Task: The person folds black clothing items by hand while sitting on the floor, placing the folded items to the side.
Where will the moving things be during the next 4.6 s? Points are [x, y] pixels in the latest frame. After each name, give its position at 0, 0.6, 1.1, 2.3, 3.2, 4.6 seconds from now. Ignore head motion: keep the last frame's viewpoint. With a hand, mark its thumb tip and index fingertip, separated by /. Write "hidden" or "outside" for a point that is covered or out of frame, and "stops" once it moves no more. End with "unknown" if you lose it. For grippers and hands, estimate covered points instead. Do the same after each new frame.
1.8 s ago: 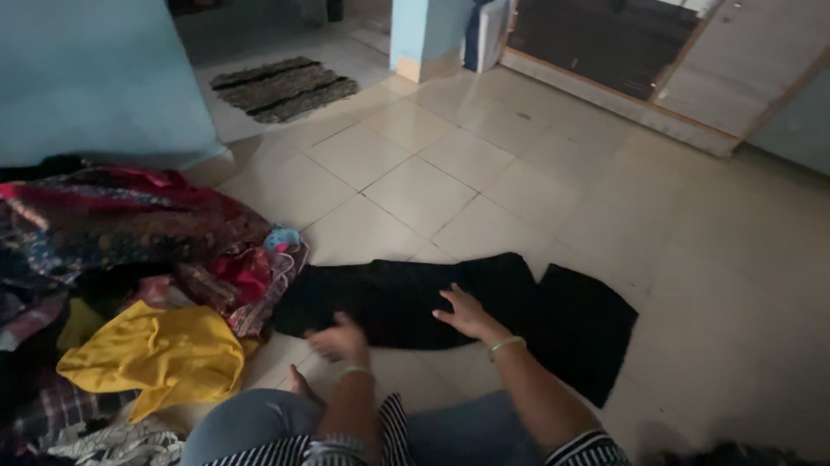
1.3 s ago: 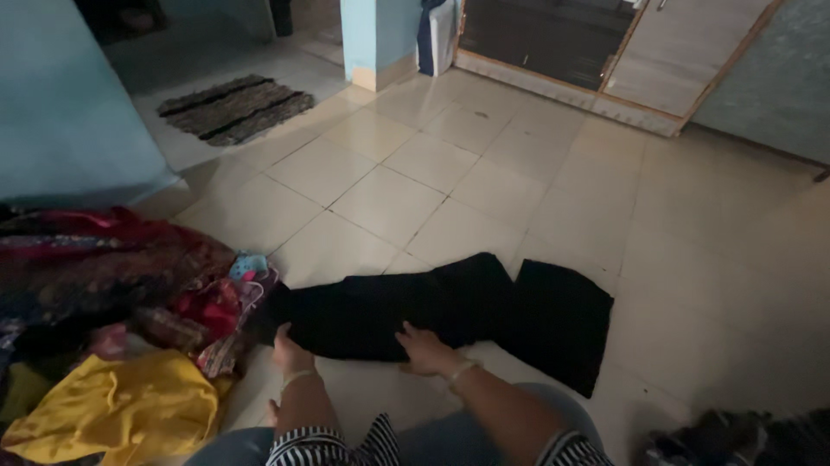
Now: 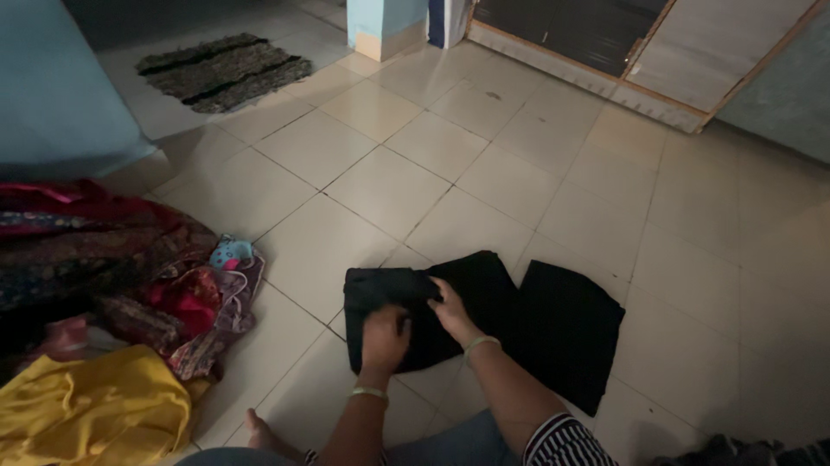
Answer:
black trousers: [428, 311] [423, 335] [426, 340] [428, 330] [413, 327] [408, 336]
left hand: [409, 325]/[402, 311] [409, 362]/[384, 349] [346, 339]/[343, 335] [356, 310]/[350, 305] [375, 355]/[357, 320] [291, 328]/[290, 324]
right hand: [428, 301]/[428, 279] [416, 325]/[422, 293] [435, 353]/[442, 322] [418, 358]/[438, 340] [367, 353]/[370, 323] [360, 432]/[355, 382]

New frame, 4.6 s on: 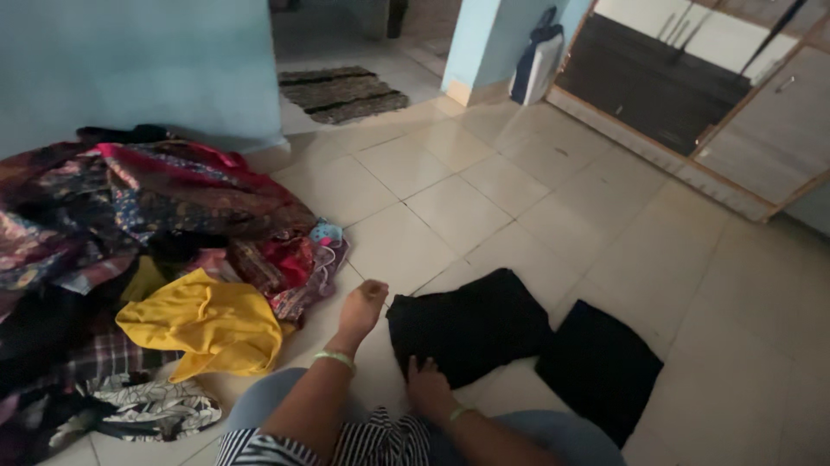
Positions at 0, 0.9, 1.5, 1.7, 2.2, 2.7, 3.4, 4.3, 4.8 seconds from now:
black trousers: [467, 328] [477, 333] [469, 323] [480, 331] [465, 326] [457, 329] [447, 329] [451, 331] [455, 325]
left hand: [385, 290]/[381, 289] [430, 317]/[429, 314] [418, 290]/[413, 280] [440, 346]/[443, 299] [426, 309]/[404, 284] [410, 314]/[397, 299] [401, 301]/[396, 282] [439, 351]/[431, 326] [450, 366]/[425, 321]
right hand: [412, 397]/[415, 355] [514, 327]/[506, 318] [476, 340]/[485, 322] [474, 345]/[484, 325] [474, 336]/[488, 323] [419, 367]/[420, 345] [427, 311]/[421, 308] [464, 323]/[466, 313] [476, 319]/[487, 316]

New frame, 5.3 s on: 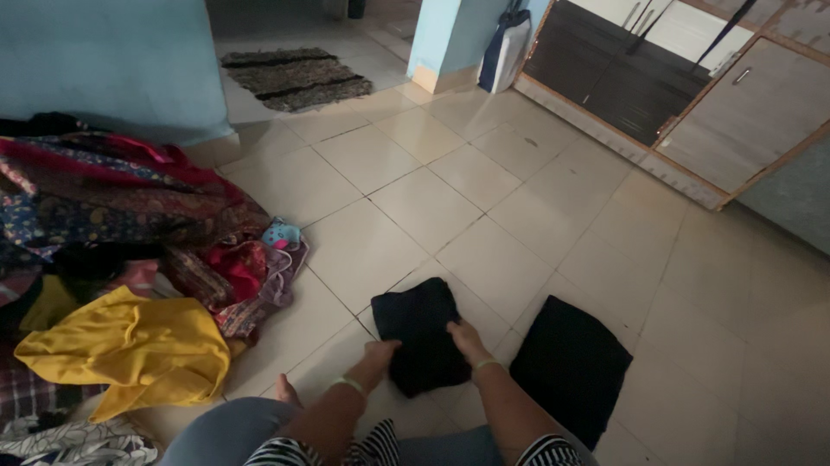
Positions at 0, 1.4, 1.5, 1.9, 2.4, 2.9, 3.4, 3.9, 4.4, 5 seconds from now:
black trousers: [420, 337] [418, 336] [418, 335] [417, 333] [417, 333] [419, 334] [411, 334] [401, 317] [387, 317] [380, 321]
left hand: [401, 341]/[387, 347] [391, 335]/[363, 319] [398, 334]/[371, 307] [402, 350]/[392, 311] [420, 370]/[386, 310] [422, 366]/[385, 311] [397, 321]/[394, 305] [376, 321]/[369, 315] [334, 288]/[322, 295] [352, 319]/[344, 315]
right hand: [445, 321]/[451, 321] [455, 347]/[458, 344] [446, 337]/[451, 315] [391, 341]/[391, 317] [408, 321]/[412, 293] [456, 312]/[474, 308] [422, 337]/[426, 337] [418, 317]/[428, 314] [387, 350]/[378, 339] [414, 326]/[432, 307]

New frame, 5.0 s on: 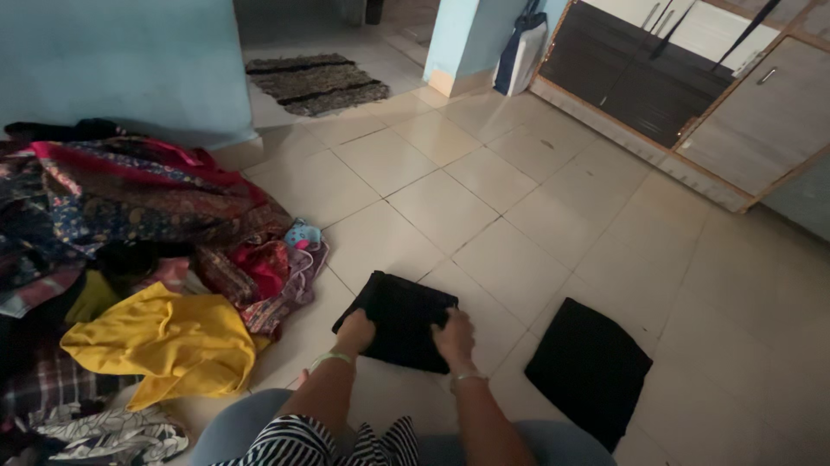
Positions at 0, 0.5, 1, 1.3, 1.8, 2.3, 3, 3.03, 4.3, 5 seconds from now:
black trousers: [399, 321] [402, 326] [400, 323] [400, 326] [405, 328] [437, 300] [431, 334] [430, 333] [407, 354] [429, 370]
left hand: [373, 319]/[364, 315] [357, 324]/[338, 313] [396, 326]/[399, 298] [396, 327]/[386, 296] [367, 321]/[346, 306] [367, 282]/[373, 277] [361, 354]/[396, 350] [359, 354]/[397, 346] [357, 346]/[404, 345] [382, 377]/[418, 376]
right hand: [434, 327]/[451, 308] [447, 344]/[455, 335] [401, 321]/[405, 298] [398, 328]/[415, 304] [434, 335]/[463, 320] [482, 307]/[469, 303] [500, 367]/[487, 339] [501, 366]/[487, 342] [421, 436]/[393, 403] [492, 312]/[514, 294]

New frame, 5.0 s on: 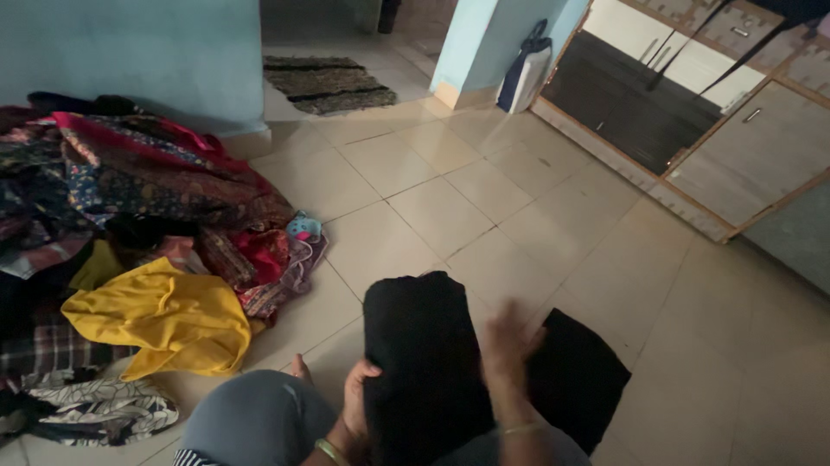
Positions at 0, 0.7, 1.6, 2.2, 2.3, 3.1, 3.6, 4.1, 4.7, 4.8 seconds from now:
black trousers: [423, 365] [422, 352] [444, 363] [412, 366] [427, 355] [422, 365] [446, 366] [618, 356] [588, 383] [589, 384]
left hand: [377, 369]/[411, 371] [381, 367]/[409, 362] [384, 356]/[398, 352] [392, 356]/[415, 342] [389, 357]/[414, 342] [413, 369]/[423, 351] [392, 414]/[397, 389] [570, 356]/[563, 327] [545, 388]/[534, 377] [545, 388]/[536, 384]
right hand: [487, 312]/[510, 297] [481, 359]/[490, 318] [458, 338]/[464, 303] [398, 378]/[400, 330] [363, 411]/[359, 357] [451, 361]/[440, 327] [503, 355]/[505, 336] [664, 357]/[674, 358] [619, 419]/[621, 416] [620, 415]/[635, 419]

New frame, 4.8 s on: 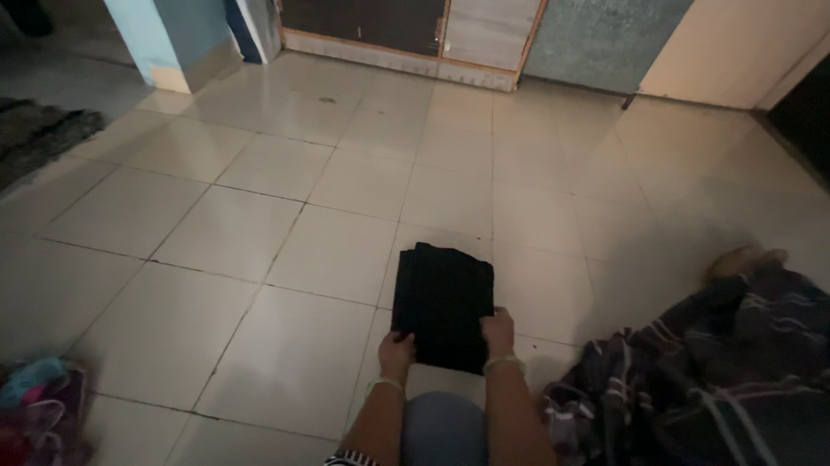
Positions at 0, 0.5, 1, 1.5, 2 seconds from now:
left hand: [413, 334]/[407, 332] [388, 343]/[374, 344] [316, 413]/[321, 400] [245, 442]/[260, 421] outside
right hand: [482, 312]/[496, 304] [421, 325]/[446, 299] [372, 351]/[381, 320] [276, 409]/[280, 380] [305, 427]/[317, 396]

